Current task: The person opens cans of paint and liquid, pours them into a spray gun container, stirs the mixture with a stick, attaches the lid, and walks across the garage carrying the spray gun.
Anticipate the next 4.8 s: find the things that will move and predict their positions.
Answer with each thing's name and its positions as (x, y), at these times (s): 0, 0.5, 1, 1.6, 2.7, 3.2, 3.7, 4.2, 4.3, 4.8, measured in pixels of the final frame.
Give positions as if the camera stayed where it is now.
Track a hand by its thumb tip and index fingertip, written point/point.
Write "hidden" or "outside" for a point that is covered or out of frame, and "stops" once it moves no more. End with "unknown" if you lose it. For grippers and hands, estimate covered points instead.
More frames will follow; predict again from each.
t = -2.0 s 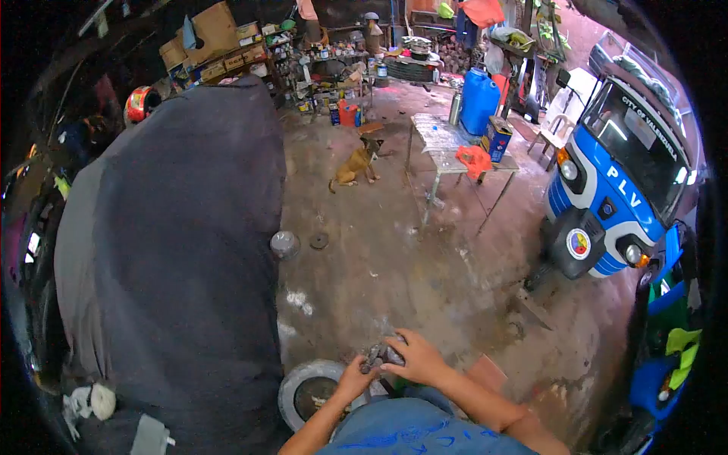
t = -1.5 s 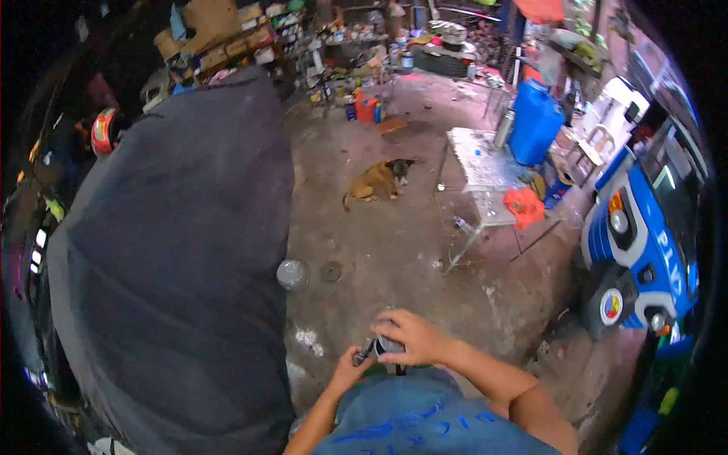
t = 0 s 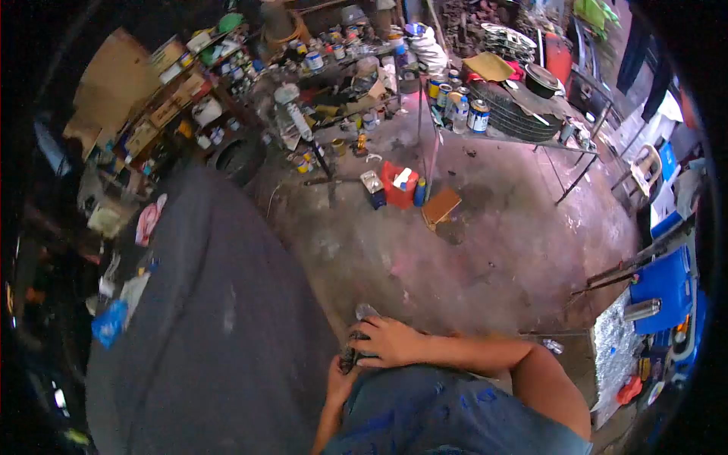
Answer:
spray gun with cup: (351, 350) (336, 160) (351, 70) (422, 47) (452, 55) (454, 56) (453, 68) stops
round white spray gun cup lid: (365, 312) (347, 175) (347, 81) (430, 62) hidden hidden (429, 79) (441, 77) stops
left hand: (360, 363)/(350, 360) (320, 171)/(324, 174) (341, 82)/(344, 87) (416, 54)/(418, 57) (446, 69)/(450, 74) (445, 71)/(448, 76) (446, 71)/(446, 75) (427, 65)/(433, 66) (423, 62)/(430, 64) (399, 76)/(403, 80)
right hand: (361, 365)/(351, 345) (408, 191)/(417, 184) (389, 94)/(392, 94) (404, 64)/(409, 69) (447, 58)/(452, 59) (439, 47)/(445, 45) (436, 73)/(436, 78) (434, 70)/(433, 77) (426, 73)/(425, 81) (378, 111)/(374, 116)

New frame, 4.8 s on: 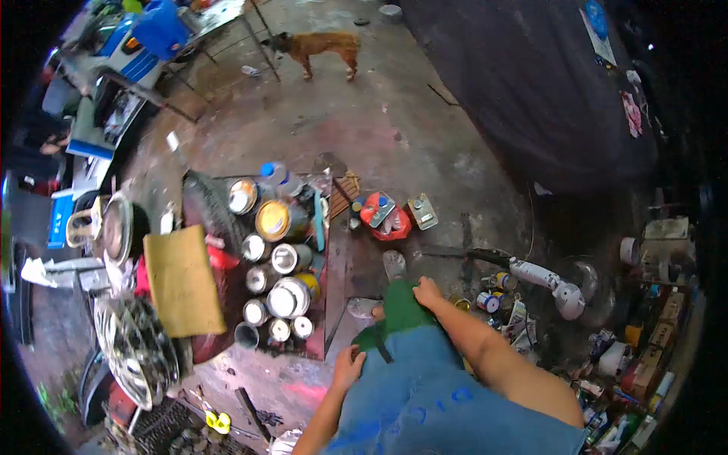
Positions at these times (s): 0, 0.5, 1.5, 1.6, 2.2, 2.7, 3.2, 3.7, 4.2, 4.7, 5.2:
yellow and blue paint can: hidden hidden hidden hidden hidden (398, 230) (425, 236) (422, 249) (351, 326) (313, 364) (301, 358)
round silver paint can lid: hidden hidden hidden hidden hidden hidden (435, 242) (432, 253) (362, 326) (311, 365) (299, 360)
left hand: (364, 353)/(358, 346) (441, 283)/(437, 272) (437, 281)/(433, 274) (437, 281)/(433, 274) (434, 290)/(429, 282) (391, 231)/(387, 231) (397, 218)/(394, 219) (393, 235)/(387, 223) (368, 352)/(348, 341) (334, 369)/(308, 361) (325, 361)/(302, 350)
right hand: (413, 286)/(421, 281) (388, 228)/(388, 224) (398, 225)/(397, 214) (397, 229)/(396, 216) (392, 232)/(391, 215) (398, 240)/(404, 216) (426, 252)/(443, 228) (428, 265)/(435, 235) (379, 337)/(350, 304) (327, 375)/(289, 361) (319, 375)/(284, 358)

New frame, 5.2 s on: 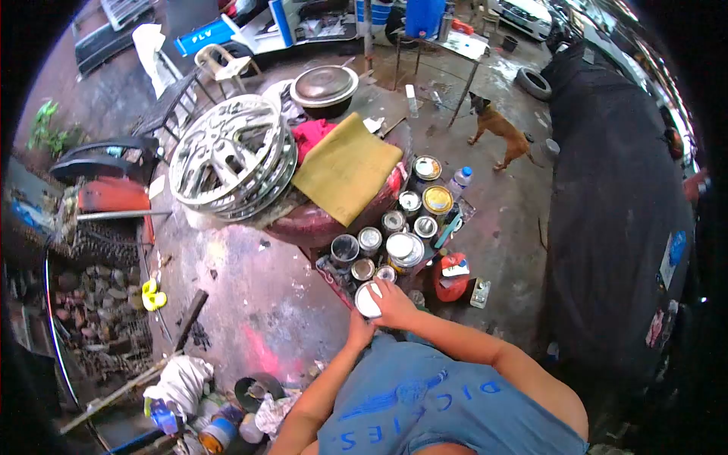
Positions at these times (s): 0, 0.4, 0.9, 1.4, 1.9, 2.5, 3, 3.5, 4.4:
yellow and blue paint can: (371, 300) (379, 298) (383, 291) (384, 293) (388, 305) stops
round silver paint can lid: (369, 300) (376, 298) (377, 292) (380, 294) (387, 304) stops
flat metal stick with white tip: (412, 101) (412, 101) (412, 104) (475, 151) (440, 330) (431, 342) (432, 341) (434, 341) hidden
left hand: (383, 319)/(369, 298) (388, 312)/(360, 288) (393, 306)/(362, 282) (394, 308)/(361, 281) (402, 317)/(373, 289) (401, 317)/(375, 290) (400, 318)/(374, 289) (400, 310)/(374, 289) (401, 309)/(379, 288)
right hand: (376, 323)/(369, 287) (400, 225)/(405, 206) (406, 113)/(409, 119) (488, 125)/(484, 123) (407, 303)/(410, 305) (405, 306)/(410, 306) (404, 309)/(409, 306) (402, 312)/(406, 310) (404, 304)/(408, 307)

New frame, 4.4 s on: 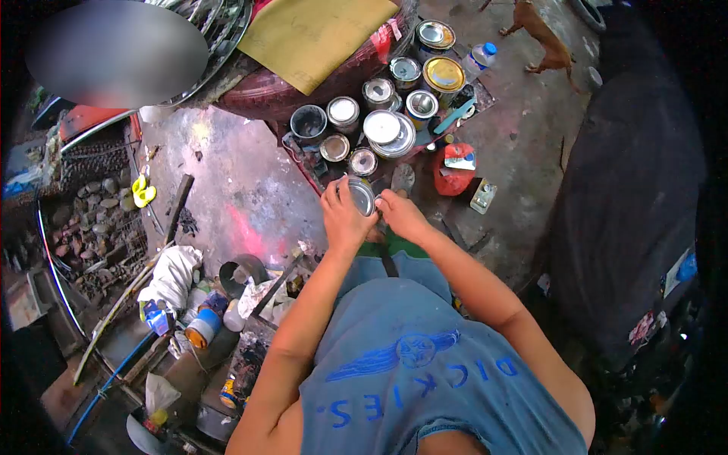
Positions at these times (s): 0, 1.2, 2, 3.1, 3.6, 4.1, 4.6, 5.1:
flat metal stick with white tip: hidden hidden (423, 254) (430, 239) hidden hidden hidden hidden
left hand: (373, 207)/(345, 178) (368, 210)/(344, 172) (364, 222)/(352, 175) (366, 222)/(352, 176) (366, 223)/(349, 176) (376, 205)/(340, 178) (372, 215)/(344, 180) (377, 205)/(342, 173)
right hand: (378, 200)/(384, 204) (369, 183)/(376, 193) (379, 195)/(383, 198) (384, 188)/(389, 190) (374, 191)/(381, 190) (376, 197)/(382, 192) (369, 186)/(377, 194) (376, 188)/(383, 187)

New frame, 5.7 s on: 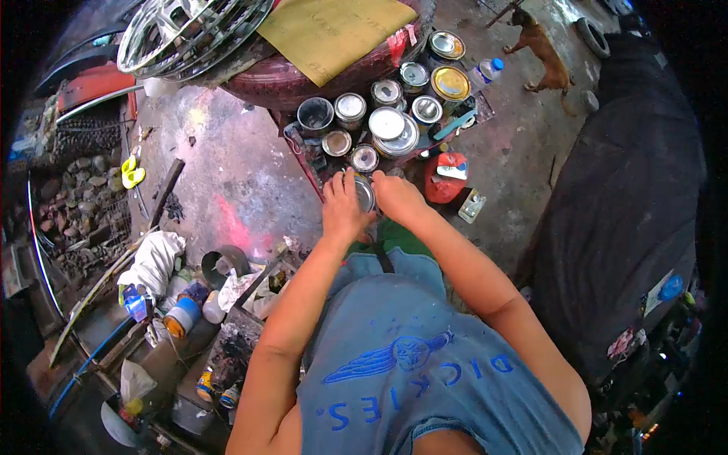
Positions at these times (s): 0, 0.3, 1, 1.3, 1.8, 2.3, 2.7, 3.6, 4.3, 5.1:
yellow and blue paint can: (363, 195) (363, 196) (362, 191) (360, 191) (362, 195) (360, 192) (360, 186) hidden (345, 193) (375, 160)
round silver paint can lid: (363, 195) (363, 196) (362, 191) (360, 191) (362, 195) (359, 193) (359, 190) hidden (341, 198) (373, 161)
flat metal stick with white tip: hidden hidden hidden hidden hidden (485, 115) (490, 15) outside stops
small paint-stained metal tin: (364, 158) (364, 158) (364, 158) (364, 158) (364, 158) (364, 158) (364, 158) (364, 158) (365, 154) (454, 176)
left hand: (372, 216)/(349, 171) (370, 217)/(354, 172) (368, 208)/(347, 169) (356, 213)/(353, 166) (358, 216)/(358, 171) (363, 217)/(359, 169) (365, 214)/(357, 166) unknown
right hand: (377, 187)/(380, 183) (375, 188)/(381, 187) (374, 178)/(383, 181) (372, 177)/(378, 178) (368, 175)/(372, 187) (509, 77)/(506, 84) (485, 34)/(485, 28) outside (368, 174)/(362, 148) (459, 194)/(461, 154)

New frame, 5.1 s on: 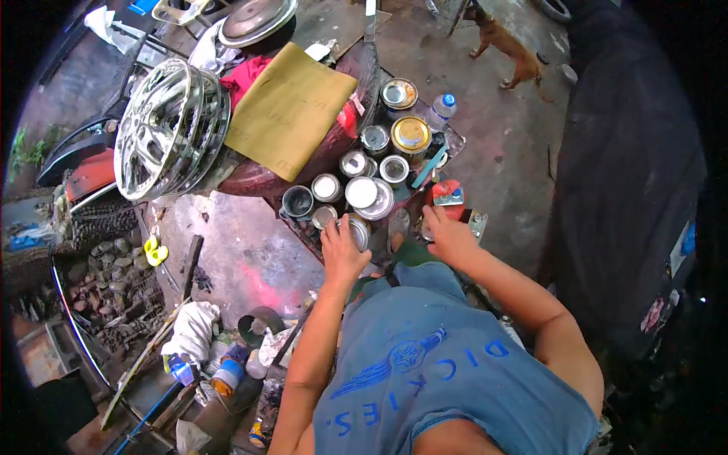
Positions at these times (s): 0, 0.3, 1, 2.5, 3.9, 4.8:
yellow and blue paint can: (355, 233) (358, 229) (359, 225) (356, 241) (487, 250) (542, 207)
round silver paint can lid: (354, 234) (357, 230) (357, 226) (339, 234) (270, 225) (332, 16)
small paint-stained metal tin: (430, 227) (440, 150) (410, 128) stops
left hand: (365, 253)/(343, 217) (368, 250)/(346, 210) (363, 244)/(349, 207) (338, 235)/(340, 213) (235, 229)/(267, 203) (292, 23)/(324, 35)
right hand: (435, 246)/(428, 209) (445, 169)/(444, 132) (418, 143)/(409, 104) (344, 255)/(376, 229) (462, 264)/(520, 251) (521, 220)/(567, 213)

